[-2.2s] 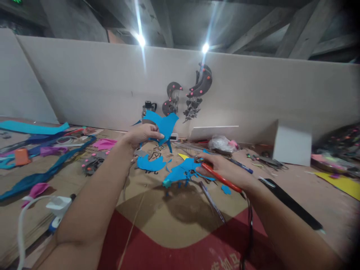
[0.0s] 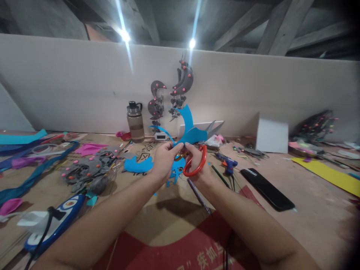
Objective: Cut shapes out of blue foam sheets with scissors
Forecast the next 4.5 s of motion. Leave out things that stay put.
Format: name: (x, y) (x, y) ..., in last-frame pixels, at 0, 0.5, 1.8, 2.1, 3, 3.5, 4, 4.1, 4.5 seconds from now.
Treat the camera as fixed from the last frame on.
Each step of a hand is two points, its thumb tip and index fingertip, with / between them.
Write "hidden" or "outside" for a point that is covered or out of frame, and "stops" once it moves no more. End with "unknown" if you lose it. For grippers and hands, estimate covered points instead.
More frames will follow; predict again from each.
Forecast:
red-handled scissors: (200, 149) hidden (176, 156) (177, 153) stops
large blue foam sheet: (190, 132) (168, 116) (159, 111) (166, 113) (173, 116) stops
left hand: (186, 143)/(182, 148) (165, 128)/(160, 132) (157, 125)/(154, 128) (162, 128)/(157, 130) (166, 130)/(163, 131) (166, 130)/(162, 131) (165, 130)/(161, 131) stops

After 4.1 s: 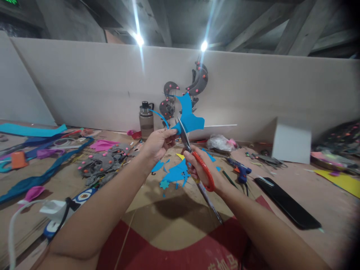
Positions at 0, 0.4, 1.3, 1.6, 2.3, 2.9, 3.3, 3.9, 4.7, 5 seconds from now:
right hand: (183, 154)/(185, 157) (183, 153)/(187, 158) (182, 157)/(192, 162) unknown

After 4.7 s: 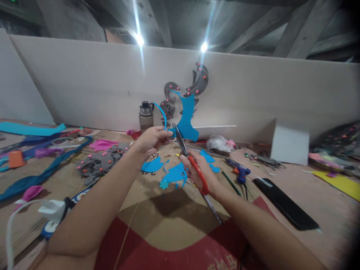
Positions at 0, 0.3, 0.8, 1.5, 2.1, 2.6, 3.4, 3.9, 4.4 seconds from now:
red-handled scissors: (187, 156) (186, 156) (186, 160) (192, 153) (203, 146) (207, 145) (208, 143) (210, 145) (211, 145)
large blue foam sheet: (186, 121) (184, 123) (176, 126) (177, 144) (176, 142) (169, 214) stops
small blue foam piece with curved tail: hidden hidden hidden (165, 138) (170, 135) (166, 132) (182, 145) (188, 145) (191, 143)
left hand: (175, 134)/(170, 133) (172, 135)/(168, 135) (168, 138)/(165, 137) (168, 143)/(168, 141) (173, 138)/(171, 137) (172, 134)/(169, 133) (185, 148)/(182, 149) (193, 149)/(189, 149) (196, 148)/(189, 150)
right hand: (178, 158)/(185, 163) (177, 160)/(184, 163) (175, 161)/(184, 166) (184, 150)/(188, 158) (195, 142)/(197, 147) (197, 145)/(201, 143) (191, 146)/(200, 137) (195, 146)/(203, 140) (196, 143)/(203, 139)

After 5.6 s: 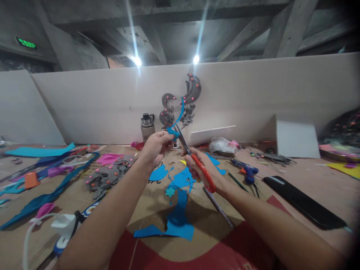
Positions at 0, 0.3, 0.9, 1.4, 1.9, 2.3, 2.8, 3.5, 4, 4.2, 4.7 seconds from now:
red-handled scissors: (191, 156) (191, 156) (191, 155) (190, 156) (190, 157) (195, 158) (195, 162) (196, 161) (196, 161) (198, 160) (203, 150)
small blue foam piece with curved tail: (173, 133) (173, 133) (173, 133) (172, 134) (165, 131) (170, 149) (173, 159) (173, 159) (173, 159) (172, 152) (187, 150)
left hand: (176, 137)/(170, 139) (175, 137)/(170, 139) (176, 138)/(169, 140) (174, 139)/(165, 141) (166, 135)/(163, 134) (173, 153)/(169, 152) (175, 163)/(167, 163) (175, 162)/(168, 162) (175, 162)/(168, 161) (174, 157)/(169, 156) (190, 156)/(183, 156)
right hand: (182, 161)/(183, 158) (183, 161)/(182, 158) (182, 160)/(181, 158) (181, 161)/(182, 161) (180, 160)/(184, 160) (189, 157)/(190, 162) (186, 163)/(190, 162) (187, 161)/(191, 161) (188, 161)/(191, 161) (189, 160)/(192, 157) (190, 153)/(197, 145)

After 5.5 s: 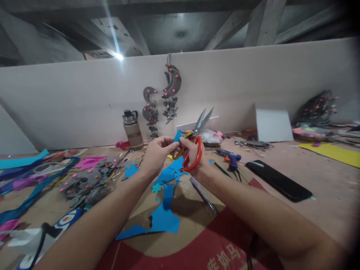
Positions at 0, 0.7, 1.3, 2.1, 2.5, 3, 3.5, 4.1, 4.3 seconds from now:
red-handled scissors: (195, 140) (189, 134) (171, 150) stops
small blue foam piece with curved tail: (178, 137) (167, 131) (147, 118) (154, 122) stops
left hand: (182, 143)/(179, 142) (168, 134)/(164, 138) (148, 122)/(145, 124) (155, 127)/(152, 130) stops
right hand: (181, 138)/(188, 134) (175, 133)/(180, 129) (159, 154)/(164, 154) (162, 153)/(166, 153) (162, 153)/(167, 154) (162, 152)/(167, 154) (162, 153)/(169, 155) (161, 153)/(169, 156) (161, 152)/(166, 154)

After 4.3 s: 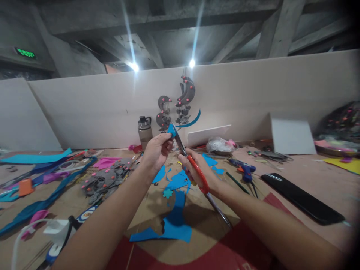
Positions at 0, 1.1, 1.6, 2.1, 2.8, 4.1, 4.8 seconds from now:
small blue foam piece with curved tail: (172, 130) (173, 132) (173, 133) (172, 133) (168, 134) (168, 138) (167, 138)
left hand: (172, 135)/(169, 136) (173, 136)/(170, 138) (173, 136)/(169, 137) (172, 136)/(168, 137) (169, 137)/(163, 140) (168, 139)/(161, 142) (167, 140)/(160, 142)

